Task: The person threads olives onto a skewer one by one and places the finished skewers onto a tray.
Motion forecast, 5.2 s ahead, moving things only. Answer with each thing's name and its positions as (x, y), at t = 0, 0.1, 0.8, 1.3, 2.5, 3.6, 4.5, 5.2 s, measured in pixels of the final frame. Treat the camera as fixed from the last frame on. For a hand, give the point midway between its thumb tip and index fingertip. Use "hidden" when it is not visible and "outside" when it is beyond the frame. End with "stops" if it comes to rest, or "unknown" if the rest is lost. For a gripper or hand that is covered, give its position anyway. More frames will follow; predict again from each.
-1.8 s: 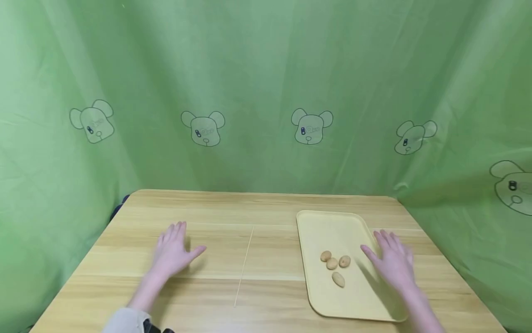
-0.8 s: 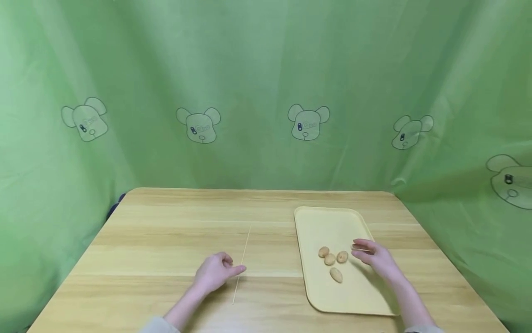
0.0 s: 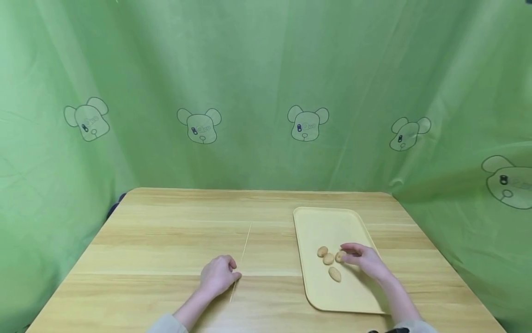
thin wooden skewer: (240, 265) (240, 265) (252, 262) (258, 260) (261, 256) stops
tan olive: (341, 256) (341, 256) (340, 255) (340, 252) (313, 248) (309, 249) (307, 247) (313, 249)
left hand: (252, 270) (250, 270) (244, 270) (247, 267) (243, 260) (239, 260) (244, 258) (245, 256)
right hand: (353, 250) (352, 250) (351, 252) (351, 247) (324, 245) (320, 247) (318, 247) (325, 248)

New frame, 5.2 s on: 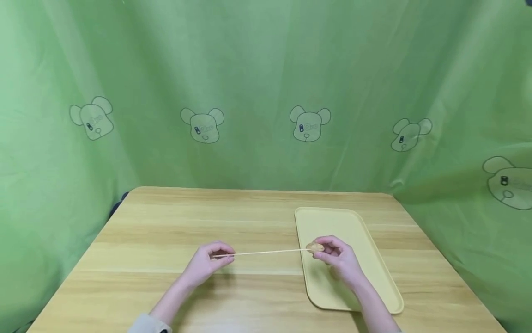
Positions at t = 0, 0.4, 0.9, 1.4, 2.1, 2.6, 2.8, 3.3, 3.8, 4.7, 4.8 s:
thin wooden skewer: (263, 253) (262, 251) (263, 253) (262, 253) (266, 251) (266, 249) (265, 249) (268, 248) (270, 251) (277, 250) (278, 250)
tan olive: (315, 248) (317, 248) (316, 251) (312, 252) (310, 251) (305, 249) (301, 249) (300, 249) (297, 252) stops
left hand: (248, 254) (248, 254) (248, 254) (245, 253) (247, 252) (246, 251) (246, 251) (248, 250) (253, 251) (258, 251) (259, 251)
right hand: (327, 247) (328, 248) (327, 250) (325, 251) (322, 252) (316, 249) (314, 249) (312, 249) stops

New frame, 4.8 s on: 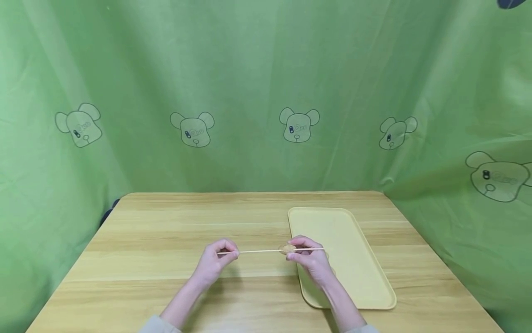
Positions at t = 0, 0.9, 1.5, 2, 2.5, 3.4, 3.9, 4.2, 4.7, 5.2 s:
thin wooden skewer: (271, 251) (274, 251) (278, 249) (283, 248) (284, 247) (284, 251) (282, 252) (283, 251) (284, 252) (276, 246)
tan olive: (288, 250) (281, 250) (281, 249) (281, 248) (279, 247) (276, 251) (274, 253) (274, 252) (276, 251) (269, 247)
left hand: (252, 253) (254, 253) (261, 251) (265, 251) (267, 251) (269, 251) (268, 253) (268, 253) (270, 254) (262, 250)
right hand: (301, 249) (294, 249) (293, 248) (295, 248) (293, 247) (288, 250) (287, 251) (287, 251) (288, 251) (302, 249)

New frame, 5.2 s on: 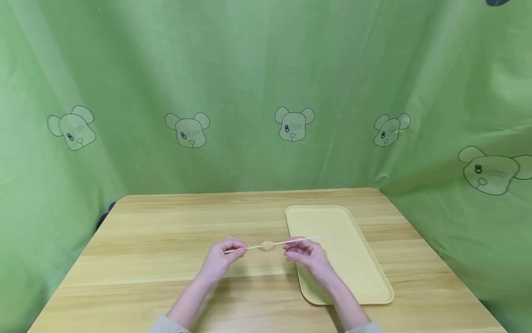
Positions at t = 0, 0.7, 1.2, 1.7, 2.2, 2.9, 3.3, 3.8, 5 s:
thin wooden skewer: (274, 244) (265, 243) (266, 245) (265, 247) (264, 248) (261, 245) (256, 245) (255, 247) (254, 250)
tan olive: (267, 246) (257, 245) (257, 247) (257, 249) (256, 249) (253, 248) (249, 247) (246, 250) (245, 252)
tan olive: (328, 269) (328, 269) (328, 269) (328, 268) (330, 265) (323, 249) (322, 246) (316, 243) (311, 246)
left hand: (260, 249) (252, 248) (252, 250) (252, 252) (251, 252) (248, 252) (244, 251) (241, 253) (240, 255)
right hand: (300, 247) (342, 245) (343, 259) (337, 263) (341, 258) (336, 244) (334, 243) (328, 240) (323, 245)

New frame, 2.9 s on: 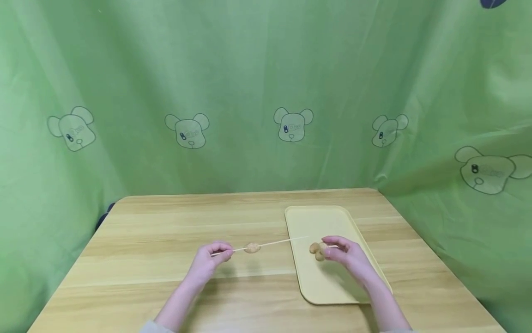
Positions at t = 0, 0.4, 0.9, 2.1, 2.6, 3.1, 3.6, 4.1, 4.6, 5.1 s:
tan olive: (253, 248) (248, 246) (246, 250) (245, 252) (244, 252) (244, 253) (245, 254) (244, 255) (245, 254) (249, 254)
tan olive: (322, 248) (321, 246) (316, 242) (310, 246) (311, 244) (311, 244) (311, 243) (311, 243) (308, 245) (306, 245)
left hand: (247, 252) (244, 251) (241, 253) (240, 255) (239, 256) (239, 257) (239, 258) (239, 259) (239, 258) (243, 257)
right hand: (335, 244) (333, 242) (327, 239) (322, 244) (324, 243) (323, 241) (323, 241) (322, 242) (319, 244) (318, 245)

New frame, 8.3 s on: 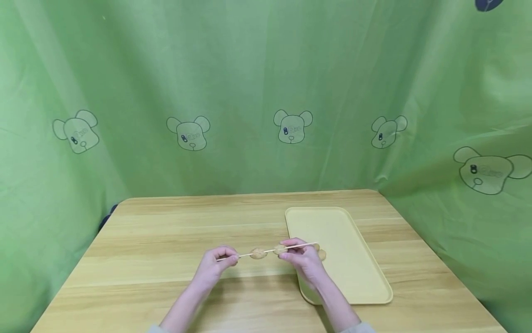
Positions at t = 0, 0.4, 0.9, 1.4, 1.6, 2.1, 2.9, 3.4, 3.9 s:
thin wooden skewer: (268, 251) (267, 251) (266, 252) (267, 253) (267, 252) (260, 247) stops
tan olive: (258, 253) (257, 255) (256, 255) (257, 256) (258, 256) (251, 251) stops
tan olive: (280, 250) (277, 251) (275, 252) (274, 253) (275, 252) (268, 248) stops
right hand: (294, 249) (291, 250) (289, 251) (289, 252) (289, 251) (298, 248) (339, 239) (337, 246) (331, 249)

